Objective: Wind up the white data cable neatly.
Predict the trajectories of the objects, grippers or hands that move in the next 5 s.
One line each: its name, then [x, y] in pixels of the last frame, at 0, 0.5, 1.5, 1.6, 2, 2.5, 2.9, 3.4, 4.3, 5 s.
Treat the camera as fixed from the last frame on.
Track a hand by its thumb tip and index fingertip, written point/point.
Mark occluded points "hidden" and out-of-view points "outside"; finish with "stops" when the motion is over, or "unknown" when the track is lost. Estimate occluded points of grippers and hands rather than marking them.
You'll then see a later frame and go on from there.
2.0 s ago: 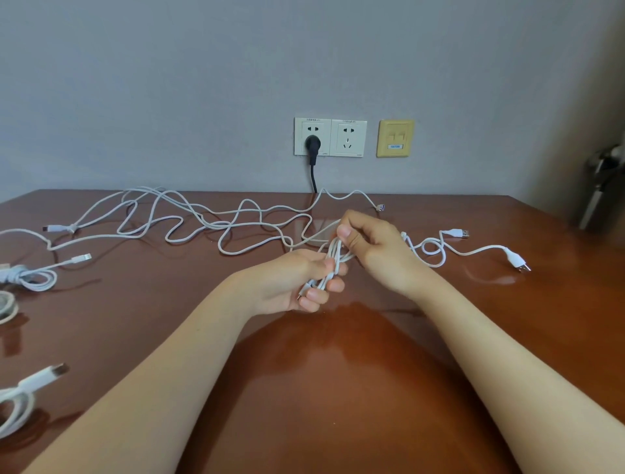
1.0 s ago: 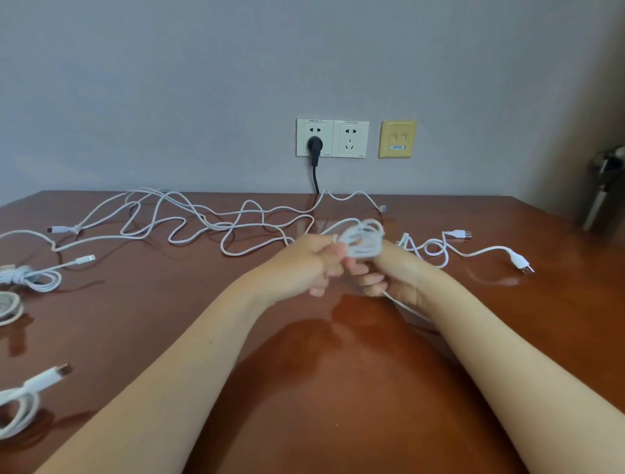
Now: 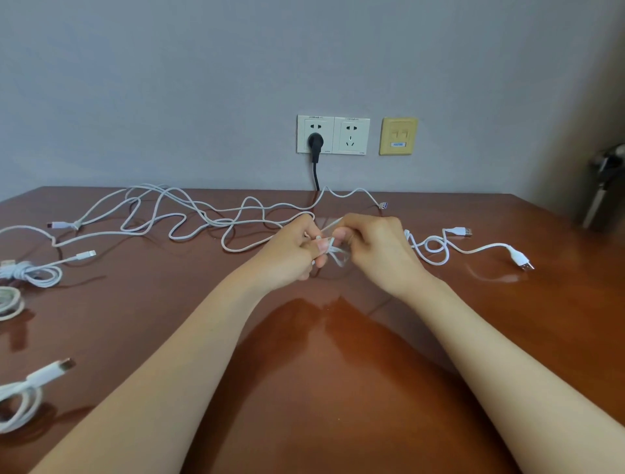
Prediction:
white data cable: [330, 249] [351, 265] [316, 236] [318, 242] [336, 256] [355, 253] [330, 221] [318, 229] [329, 230] [330, 228]
left hand: [324, 238]/[318, 244] [342, 261]/[336, 263] [313, 229]/[317, 228] [318, 238]/[321, 239] [348, 259]/[333, 254] [343, 259]/[339, 251] [327, 221]/[335, 207] [314, 224]/[332, 217] [333, 249]/[350, 214] [338, 240]/[335, 215]
right hand: [340, 231]/[330, 239] [335, 242]/[342, 244] [324, 236]/[328, 240] [326, 233]/[324, 236] [332, 234]/[337, 238] [351, 243]/[349, 240] [327, 240]/[323, 244] [326, 236]/[329, 239] [353, 210]/[345, 206] [347, 208]/[340, 202]

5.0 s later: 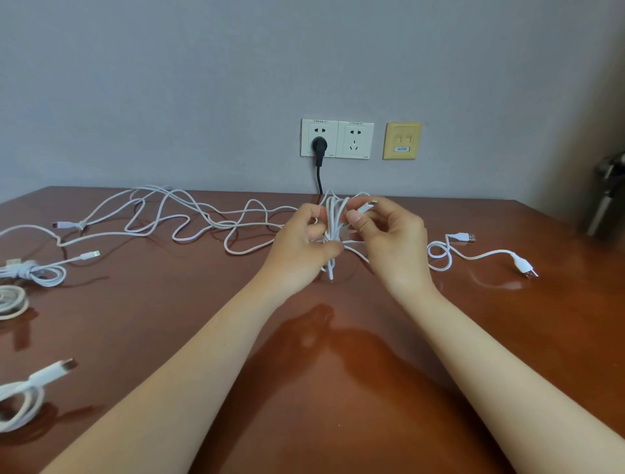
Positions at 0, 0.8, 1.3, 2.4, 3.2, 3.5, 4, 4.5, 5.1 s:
white data cable: [333, 233] [340, 242] [331, 248] [335, 251] [322, 234] [314, 245] [315, 260] [273, 276] [85, 314]
left hand: [341, 244]/[338, 219] [339, 257]/[340, 237] [335, 256]/[331, 236] [342, 257]/[345, 233] [323, 238]/[324, 219] [311, 250]/[309, 232] [301, 262]/[300, 243] [256, 286]/[262, 254] [41, 337]/[78, 298]
right hand: [350, 213]/[343, 207] [360, 239]/[353, 235] [348, 238]/[339, 235] [336, 233]/[333, 231] [333, 241]/[318, 234] [329, 252]/[325, 246] [321, 268]/[325, 254] [283, 287]/[287, 274] [107, 331]/[104, 315]

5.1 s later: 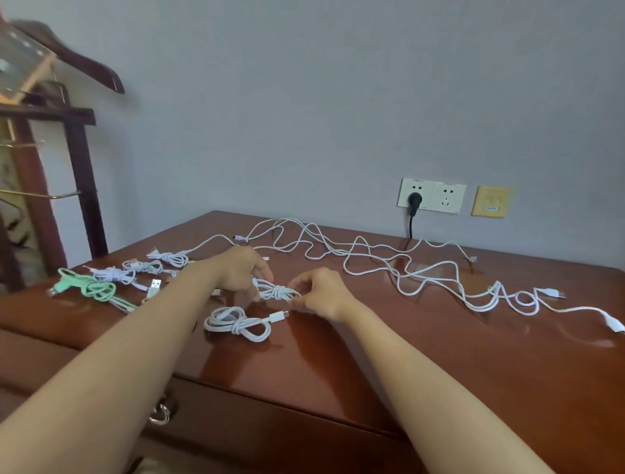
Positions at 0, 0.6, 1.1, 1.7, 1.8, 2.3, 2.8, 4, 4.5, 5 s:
white data cable: [276, 292] [260, 297] stops
white data cable: [359, 254] [359, 254] [359, 254] [359, 254] [376, 255] [387, 257] [402, 269] [398, 269] [417, 264] [443, 262]
left hand: [256, 300]/[270, 283] [270, 290]/[279, 273] [347, 284]/[357, 273] [366, 275]/[363, 250] [362, 270]/[362, 244] [359, 260]/[374, 251] [395, 269]/[403, 266] [350, 268]/[356, 266] [392, 257]/[393, 252] [380, 260]/[391, 263]
right hand: [289, 305]/[286, 295] [293, 297]/[295, 286] [391, 296]/[392, 273] [422, 299]/[430, 292] [430, 284]/[435, 285] [436, 301]/[432, 287] [430, 266]/[426, 272] [442, 270]/[442, 269] [425, 260]/[423, 266] [451, 264]/[450, 254]

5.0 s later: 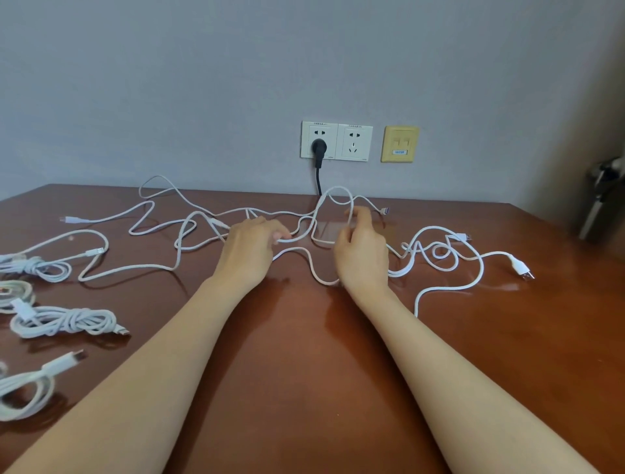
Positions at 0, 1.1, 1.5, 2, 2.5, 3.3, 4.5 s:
white data cable: [350, 220] [314, 257] [300, 254] [316, 241] [313, 249] [307, 222] [287, 230]
left hand: [268, 229]/[284, 230] [258, 188]/[277, 188] [264, 206]/[286, 208] [315, 208]/[341, 237] [314, 244]/[333, 238] [294, 215]/[307, 212] [282, 210]/[291, 213]
right hand: [351, 224]/[350, 211] [301, 258]/[298, 240] [306, 250]/[296, 253] [309, 228]/[331, 220] [314, 229]/[341, 235] [329, 228]/[331, 233] [304, 235]/[306, 253]

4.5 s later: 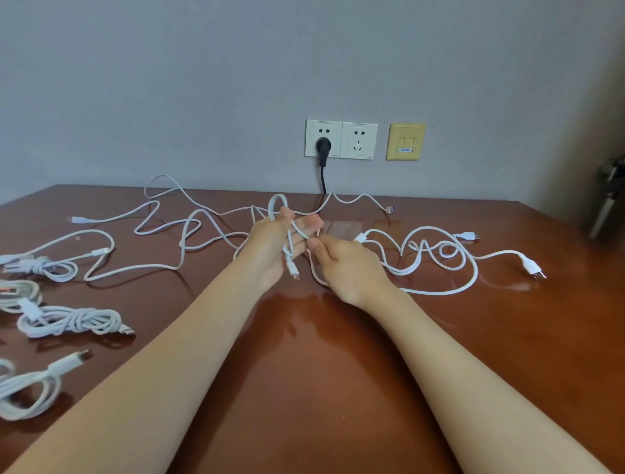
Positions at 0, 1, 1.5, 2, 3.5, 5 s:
white data cable: [291, 230] [289, 248] [322, 250] [326, 266] [299, 226] [283, 228]
left hand: [286, 209]/[295, 212] [290, 222]/[293, 238] [323, 215]/[337, 242] [329, 264]/[325, 267] [300, 208]/[297, 226] [276, 192]/[291, 205]
right hand: [309, 235]/[311, 253] [295, 262]/[301, 257] [329, 242]/[325, 234] [329, 245]/[325, 250] [310, 250]/[316, 254] [300, 235]/[317, 255]

